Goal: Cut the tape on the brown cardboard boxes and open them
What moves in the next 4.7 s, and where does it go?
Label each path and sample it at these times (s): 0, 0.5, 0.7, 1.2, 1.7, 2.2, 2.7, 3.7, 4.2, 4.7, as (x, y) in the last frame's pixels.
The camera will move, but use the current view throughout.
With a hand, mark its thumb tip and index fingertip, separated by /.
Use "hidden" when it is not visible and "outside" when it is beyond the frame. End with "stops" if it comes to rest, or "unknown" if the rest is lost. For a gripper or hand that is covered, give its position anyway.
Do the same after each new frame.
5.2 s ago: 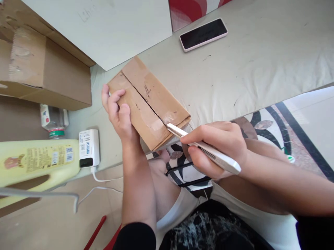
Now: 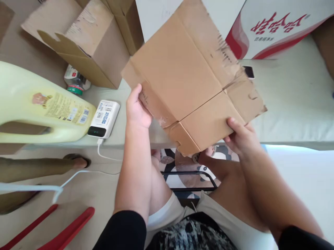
small brown cardboard box: (193, 80) outside hidden hidden hidden hidden hidden hidden hidden hidden
small brown cardboard box: (86, 45) (86, 45) (86, 45) (86, 45) (86, 45) (88, 49) (123, 67) (198, 106) (198, 115) (183, 93)
left hand: (135, 79)/(144, 82) (130, 84)/(139, 89) (134, 83)/(143, 88) (129, 78)/(139, 85) (103, 89)/(109, 92) (95, 93)/(99, 96) (94, 86)/(110, 80) (160, 80)/(172, 96) unknown
right hand: (230, 117)/(228, 120) outside unknown

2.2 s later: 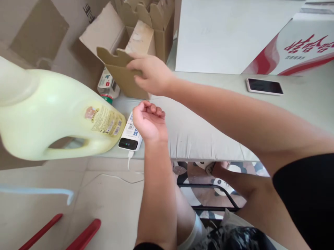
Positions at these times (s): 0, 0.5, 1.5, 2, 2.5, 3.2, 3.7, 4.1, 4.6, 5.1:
small brown cardboard box: (128, 59) (163, 78) (242, 121) (244, 130) (220, 106) (246, 103) (226, 113) (220, 116) (210, 116) (213, 117)
white utility knife: (248, 127) (248, 127) (248, 127) (248, 127) (248, 127) (248, 127) (248, 127) (248, 127) (247, 125) outside
left hand: (141, 103)/(145, 107) (145, 97)/(158, 91) (229, 96)/(228, 111) unknown

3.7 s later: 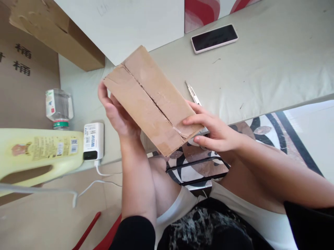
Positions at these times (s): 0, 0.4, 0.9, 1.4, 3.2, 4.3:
small brown cardboard box: (151, 102) (155, 105) (156, 105) (159, 106) (163, 104) (155, 99)
white utility knife: (194, 95) (194, 95) (195, 100) (219, 103) (224, 96) (201, 95)
left hand: (106, 109)/(102, 82) (127, 102)/(115, 88) (127, 99)/(116, 88) (128, 100)/(118, 88) (132, 98)/(124, 86) (128, 98)/(124, 90)
right hand: (192, 143)/(181, 127) (192, 131)/(184, 119) (200, 115)/(197, 112) (213, 139)/(204, 125) (205, 113)/(209, 97) (196, 117)/(192, 114)

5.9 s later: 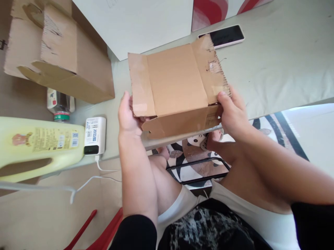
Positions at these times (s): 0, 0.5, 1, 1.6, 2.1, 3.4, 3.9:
small brown cardboard box: (177, 89) (175, 93) (166, 96) (156, 82) (165, 72) outside hidden
right hand: (220, 91)/(211, 84) (226, 92)/(215, 83) (219, 92)/(208, 89) (217, 95)/(214, 98) (233, 88)/(226, 99) outside (205, 63)/(204, 60)

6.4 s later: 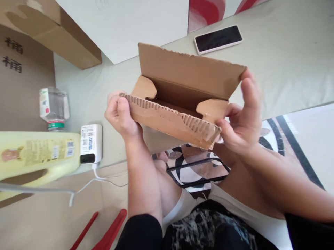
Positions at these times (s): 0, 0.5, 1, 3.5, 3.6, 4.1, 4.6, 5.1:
small brown cardboard box: (180, 101) (174, 112) (176, 113) (161, 67) (165, 75) (185, 85) (161, 111) (164, 110)
left hand: (120, 98)/(129, 103) (129, 100)/(130, 106) unknown
right hand: (213, 122)/(246, 82) (218, 123)/(209, 104) (219, 124)/(209, 109) (222, 123)/(203, 98) (217, 125)/(201, 99) (228, 129)/(208, 106) (208, 140)/(197, 134) (205, 121)/(201, 115)

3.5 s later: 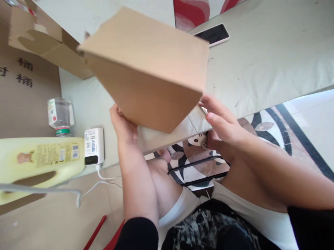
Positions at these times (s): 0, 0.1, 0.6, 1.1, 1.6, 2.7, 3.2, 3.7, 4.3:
small brown cardboard box: (149, 69) (156, 76) (175, 84) (155, 110) (157, 111) (160, 110) (159, 110) (160, 111) (158, 109)
white utility knife: (204, 110) (204, 110) (204, 110) (204, 110) (196, 101) (230, 134) (209, 162) (198, 159) (201, 151)
right hand: (204, 115)/(188, 94) (201, 117)/(187, 95) (209, 120)/(192, 100) (195, 132)/(185, 128) (199, 117)/(195, 112) (241, 148)/(219, 133) (199, 154)/(195, 161) (191, 150)/(188, 162) (191, 145)/(189, 153)

